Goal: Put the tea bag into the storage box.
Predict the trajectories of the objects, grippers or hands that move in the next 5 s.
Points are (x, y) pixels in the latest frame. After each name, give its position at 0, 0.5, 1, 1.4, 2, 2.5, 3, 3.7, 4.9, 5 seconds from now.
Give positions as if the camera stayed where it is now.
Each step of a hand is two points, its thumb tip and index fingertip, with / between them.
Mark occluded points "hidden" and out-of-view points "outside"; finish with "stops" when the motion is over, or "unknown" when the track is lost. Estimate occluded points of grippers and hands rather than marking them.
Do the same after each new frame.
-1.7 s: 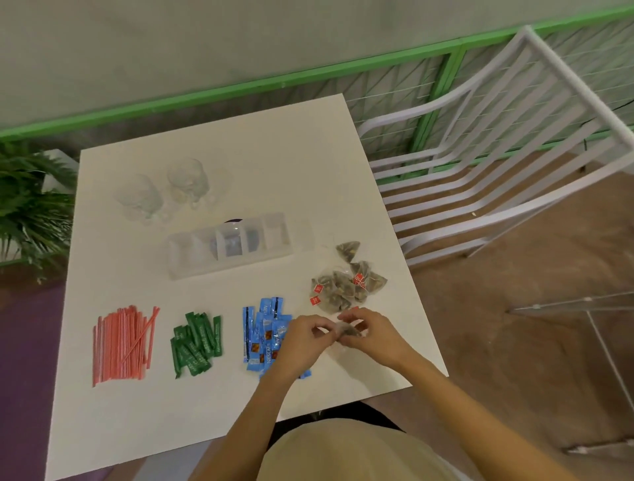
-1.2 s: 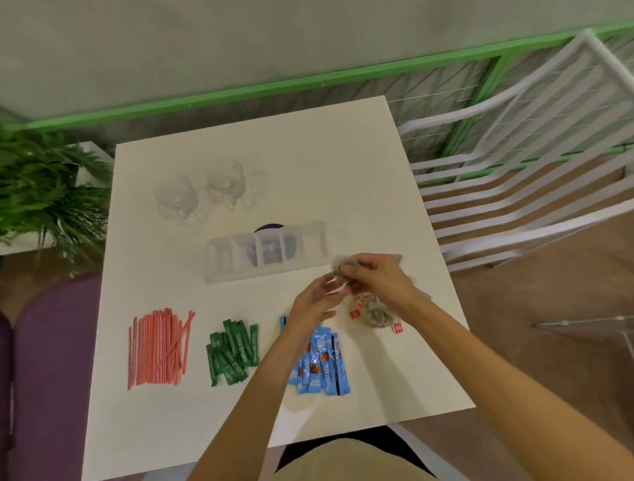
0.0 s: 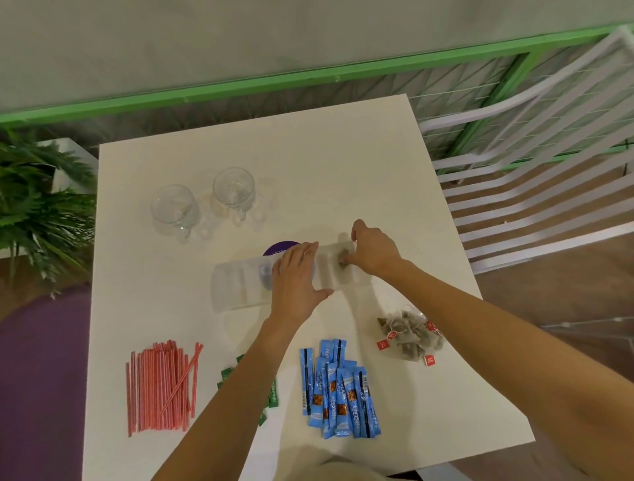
pyramid tea bag: hidden hidden (405, 323) (405, 325) (404, 316) (374, 290) (343, 262) (350, 269) hidden hidden
pyramid tea bag: hidden hidden hidden hidden hidden hidden (363, 294) (370, 303) (351, 260) (346, 262)
left hand: (333, 288)/(312, 244) (348, 296)/(344, 265) (398, 328)/(393, 328) (393, 326)/(393, 329) (393, 314)/(398, 311) (381, 294)/(377, 280) (346, 266)/(345, 256) (336, 268)/(340, 255) (331, 289)/(319, 243) (330, 289)/(320, 243)
right hand: (341, 259)/(356, 240) (404, 270)/(402, 262) (410, 331)/(406, 316) (416, 326)/(409, 332) (410, 309)/(411, 312) (397, 281)/(391, 284) (426, 273)/(421, 276) (373, 298)/(369, 300) (362, 258)/(357, 256) (355, 256)/(350, 256)

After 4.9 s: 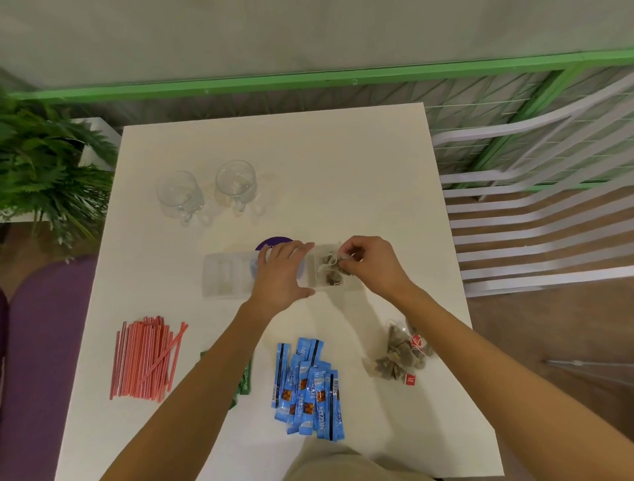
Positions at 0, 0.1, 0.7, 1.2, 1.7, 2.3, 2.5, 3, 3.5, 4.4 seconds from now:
pyramid tea bag: (405, 298) (405, 298) (405, 298) (405, 298) (405, 298) (361, 274) (336, 266) (321, 270) hidden hidden
right hand: (345, 262)/(341, 260) (339, 260)/(335, 259) (337, 287)/(327, 285) (408, 273)/(395, 265) (403, 307)/(399, 290) (364, 275)/(363, 274) (346, 266)/(344, 266) (334, 259)/(331, 267) (363, 265)/(357, 256) (417, 328)/(412, 315)

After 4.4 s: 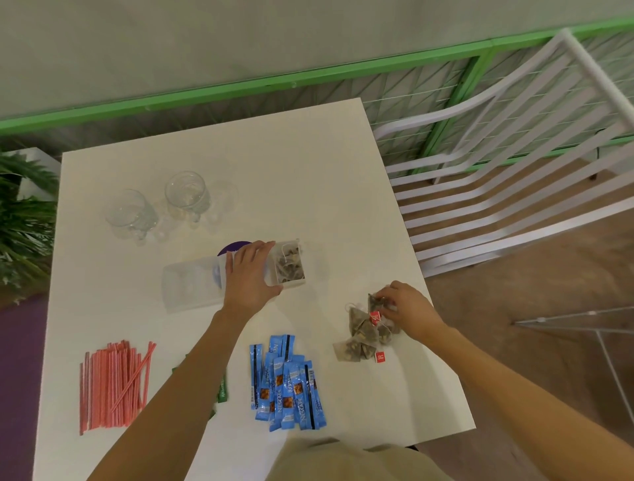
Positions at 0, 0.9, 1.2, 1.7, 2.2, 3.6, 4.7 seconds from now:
pyramid tea bag: (377, 303) (294, 257) (284, 259) hidden hidden hidden hidden
pyramid tea bag: hidden hidden hidden (360, 292) (362, 295) (283, 262) hidden
left hand: (282, 284)/(271, 242) (284, 286)/(272, 243) (283, 285)/(271, 242) (282, 285)/(270, 243) (282, 284)/(270, 242) (281, 285)/(270, 243) (343, 350)/(342, 334)
right hand: (379, 307)/(374, 295) (304, 252)/(307, 257) (289, 247)/(290, 250) (296, 248)/(298, 243) (367, 302)/(368, 288) (292, 263)/(291, 267) (386, 339)/(367, 332)

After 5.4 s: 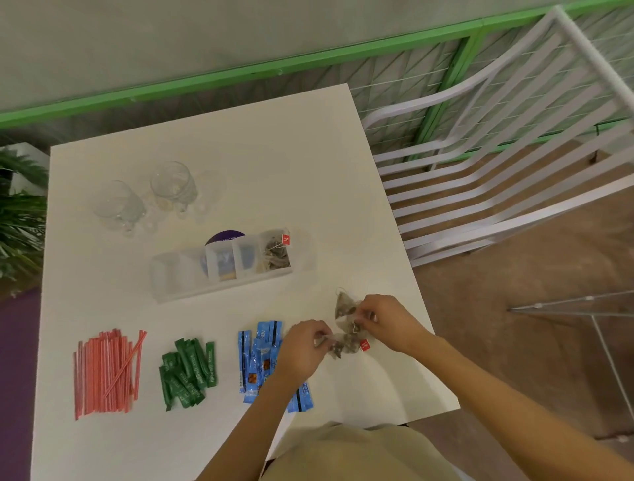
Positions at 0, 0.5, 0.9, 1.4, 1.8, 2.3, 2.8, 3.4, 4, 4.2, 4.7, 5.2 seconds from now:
pyramid tea bag: (333, 345) (326, 342) (319, 328) (311, 324) (310, 319) (269, 258) (277, 250) hidden hidden hidden hidden hidden
pyramid tea bag: (351, 344) (351, 344) (351, 344) (334, 342) (327, 313) (317, 299) (311, 277) (292, 269) (266, 255) (255, 237) (267, 236) hidden
pyramid tea bag: (345, 304) (345, 304) (345, 304) (345, 304) hidden hidden hidden hidden (312, 280) (324, 283) (336, 284) (335, 284)
pyramid tea bag: (357, 322) (376, 313) hidden hidden hidden (342, 317) stops
left hand: (332, 336)/(332, 340) (320, 334)/(319, 343) (316, 320)/(319, 324) (311, 321)/(311, 314) (305, 311)/(307, 307) (274, 258)/(273, 253) (282, 252)/(286, 250) (275, 255)/(284, 250) (281, 264)/(280, 248) (269, 243)/(260, 237) (273, 243)/(273, 243) (290, 252)/(292, 239)
right hand: (358, 316)/(361, 323) (377, 305)/(378, 313) (348, 335)/(345, 327) (341, 335)/(337, 336) (336, 310)/(338, 316) (328, 294)/(329, 300) (325, 279)/(323, 285) (307, 270)/(306, 275) (294, 264)/(297, 269) (305, 262)/(304, 272) (335, 273)/(316, 273) (334, 270)/(319, 274)

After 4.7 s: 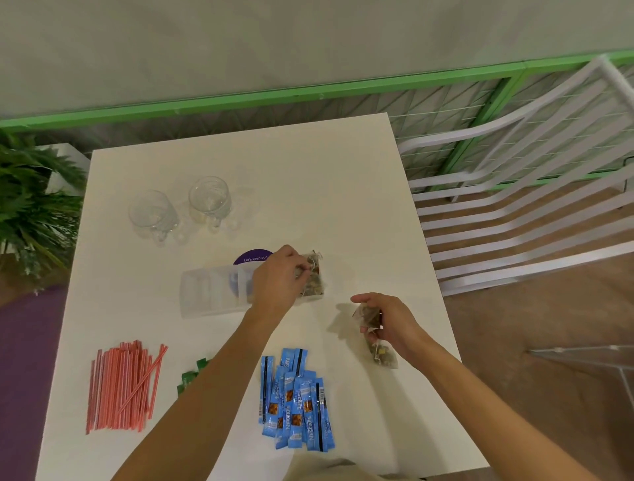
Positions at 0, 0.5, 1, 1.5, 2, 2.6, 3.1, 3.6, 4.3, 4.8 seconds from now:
pyramid tea bag: (369, 317) (368, 317) (366, 328) (353, 332) (346, 338) (317, 300) (309, 276) hidden hidden hidden
pyramid tea bag: (385, 357) (385, 357) (385, 357) (388, 358) (385, 361) (361, 333) (333, 293) (309, 272) (311, 278) hidden
left hand: (307, 269)/(306, 269) (327, 281)/(329, 268) (367, 327)/(367, 328) (346, 330)/(346, 330) (340, 336)/(338, 334) (312, 301)/(312, 297) (306, 274)/(309, 273) (303, 280)/(303, 275) (303, 284)/(304, 271) (327, 309)/(335, 304)
right hand: (371, 307)/(351, 305) (371, 305)/(354, 306) (375, 305)/(364, 311) (391, 358)/(377, 330) (380, 362)/(384, 360) (363, 327)/(364, 335) (342, 288)/(340, 292) (319, 266)/(312, 269) (319, 263)/(319, 258) (391, 348)/(366, 323)

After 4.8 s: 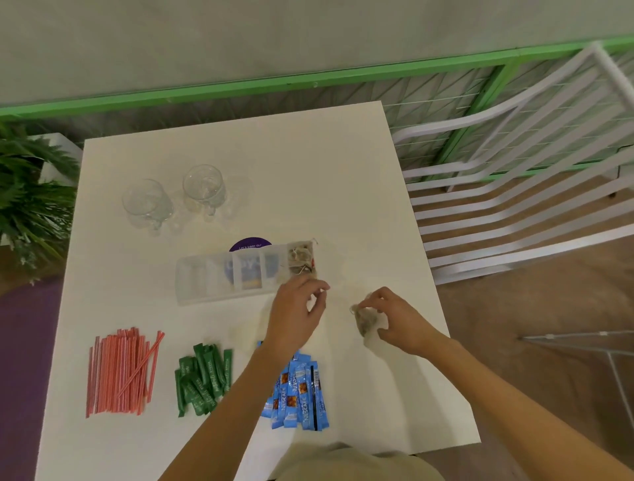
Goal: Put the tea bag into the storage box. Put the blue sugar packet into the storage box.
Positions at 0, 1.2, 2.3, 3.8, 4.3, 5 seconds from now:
pyramid tea bag: (365, 318) (327, 290) (302, 260) hidden hidden hidden
blue sugar packet: (320, 395) (320, 395) (320, 395) (320, 395) (320, 395) (337, 389)
left hand: (321, 293)/(328, 288) (321, 291)/(324, 286) (298, 261)/(297, 249) (293, 393)/(287, 379) (287, 386)/(283, 387) (285, 391)/(283, 393)
right hand: (383, 332)/(359, 308) (332, 294)/(328, 284) (303, 251)/(305, 253) (308, 400)/(336, 400) (312, 400)/(334, 401) (332, 384)/(353, 392)

